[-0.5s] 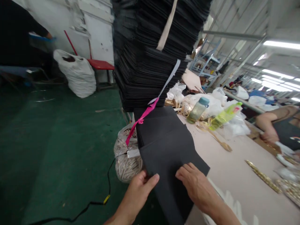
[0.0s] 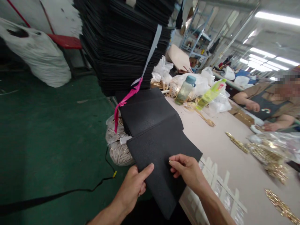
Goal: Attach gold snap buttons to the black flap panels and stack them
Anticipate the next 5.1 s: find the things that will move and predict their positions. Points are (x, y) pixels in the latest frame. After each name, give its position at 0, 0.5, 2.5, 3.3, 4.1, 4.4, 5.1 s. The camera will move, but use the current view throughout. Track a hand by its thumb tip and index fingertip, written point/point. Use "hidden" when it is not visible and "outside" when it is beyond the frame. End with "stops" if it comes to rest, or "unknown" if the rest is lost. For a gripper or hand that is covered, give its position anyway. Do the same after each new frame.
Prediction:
black flap panel: (164, 162) (165, 163) (226, 184) (221, 181) (221, 178) (226, 180) outside
gold snap cap: hidden hidden (281, 202) (219, 191) (215, 188) (217, 187) outside
gold snap stud: (170, 162) (163, 158) hidden hidden hidden hidden hidden
left hand: (155, 163)/(153, 168) (156, 161)/(155, 169) (208, 212)/(215, 190) outside/(218, 200) (220, 221)/(218, 199) (218, 214)/(221, 198) outside/(222, 207)
right hand: (168, 160)/(168, 162) (163, 159)/(162, 160) (286, 209)/(277, 206) (220, 192)/(216, 194) (216, 189)/(215, 188) (236, 191)/(244, 189) outside

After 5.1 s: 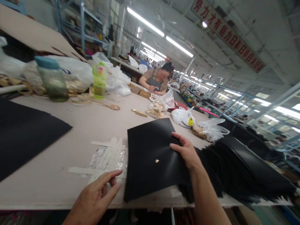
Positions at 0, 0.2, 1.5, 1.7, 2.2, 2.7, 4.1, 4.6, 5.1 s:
black flap panel: (155, 157) (199, 162) (197, 168) stops
black flap panel: (23, 134) (23, 134) (23, 134) (23, 134) outside outside (129, 157) (125, 168) (126, 168)
gold snap cap: (157, 161) (200, 165) hidden hidden hidden hidden (200, 173) stops
left hand: (120, 182)/(120, 173) (115, 188)/(119, 174) (72, 210)/(82, 169) (62, 208)/(72, 170) outside outside (86, 189)/(115, 154) (118, 198)/(131, 171) (123, 197)/(132, 173)
right hand: (170, 145)/(171, 133) (210, 153)/(208, 143) (84, 205)/(63, 211) (71, 205)/(59, 213) outside (10, 187)/(3, 204) unknown

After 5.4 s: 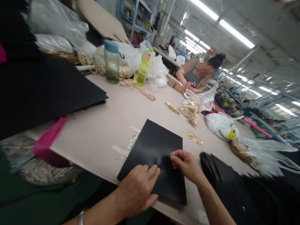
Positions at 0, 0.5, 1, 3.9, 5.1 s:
black flap panel: (157, 159) (157, 159) (157, 157) hidden (238, 188)
black flap panel: (47, 94) (47, 94) (47, 94) (116, 117) (128, 162)
bundle of black panels with pink ribbon: (47, 98) (47, 98) (47, 98) (108, 121) (102, 118)
gold snap cap: (171, 156) (158, 164) (157, 165) hidden hidden
left hand: (157, 195)/(161, 171) (158, 198)/(160, 174) (159, 198)/(157, 177) (76, 120)/(78, 118) (113, 163)/(107, 179)
right hand: (172, 154)/(170, 156) (160, 164)/(158, 166) (159, 166)/(160, 169) (152, 159)/(150, 148) (166, 185)/(153, 186)

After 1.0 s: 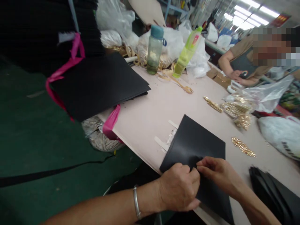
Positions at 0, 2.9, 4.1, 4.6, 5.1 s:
black flap panel: (199, 157) hidden outside stops
black flap panel: (101, 84) (157, 107) (172, 157) (212, 175) (212, 172)
bundle of black panels with pink ribbon: (100, 88) (154, 111) (151, 109) stops
gold snap cap: (197, 166) hidden hidden outside outside
left hand: (202, 202)/(197, 178) (132, 108)/(131, 106) (162, 155)/(154, 167) (188, 157)/(193, 165) (159, 161)/(172, 159)
right hand: (199, 167)/(199, 170) (196, 159)/(193, 147) (211, 192)/(197, 188) (236, 157)/(231, 152) (170, 201)/(160, 196)

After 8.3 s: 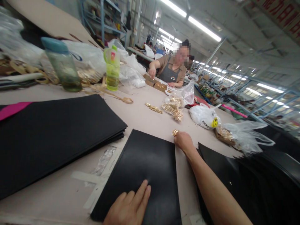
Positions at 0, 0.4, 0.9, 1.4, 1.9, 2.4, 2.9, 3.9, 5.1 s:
black flap panel: (143, 180) (145, 179) (143, 179) (139, 177) (140, 174) (158, 191) (237, 182) (236, 184) outside
gold snap cap: (175, 135) (173, 139) (148, 185) (148, 184) (147, 181) (158, 191) (233, 180) hidden hidden
left hand: (146, 221)/(151, 189) outside/(151, 190) outside/(150, 194) outside/(150, 193) (138, 209)/(151, 195) outside/(163, 209) outside/(148, 206) (129, 199)/(138, 188) outside/(89, 188)
right hand: (177, 136)/(177, 137) (173, 142)/(172, 143) (150, 184)/(147, 187) (150, 183)/(151, 183) (147, 183)/(151, 177) (183, 182)/(180, 163) (261, 192)/(253, 177) (239, 210)/(228, 186) outside

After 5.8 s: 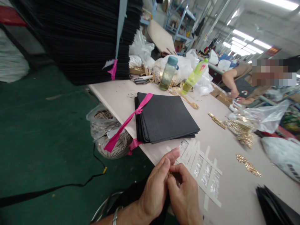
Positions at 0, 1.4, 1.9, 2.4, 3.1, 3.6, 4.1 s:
black flap panel: (166, 117) (166, 117) (172, 141) (173, 163) (172, 156) (165, 158) (171, 157)
gold snap stud: (169, 173) (146, 152) (166, 160) (180, 165) (181, 169) (181, 171) (186, 170)
right hand: (171, 174)/(167, 172) (151, 145)/(143, 147) (173, 141)/(168, 146) (183, 164)/(179, 162) (182, 170)/(181, 170) (182, 172)/(183, 170) (187, 171)/(186, 172)

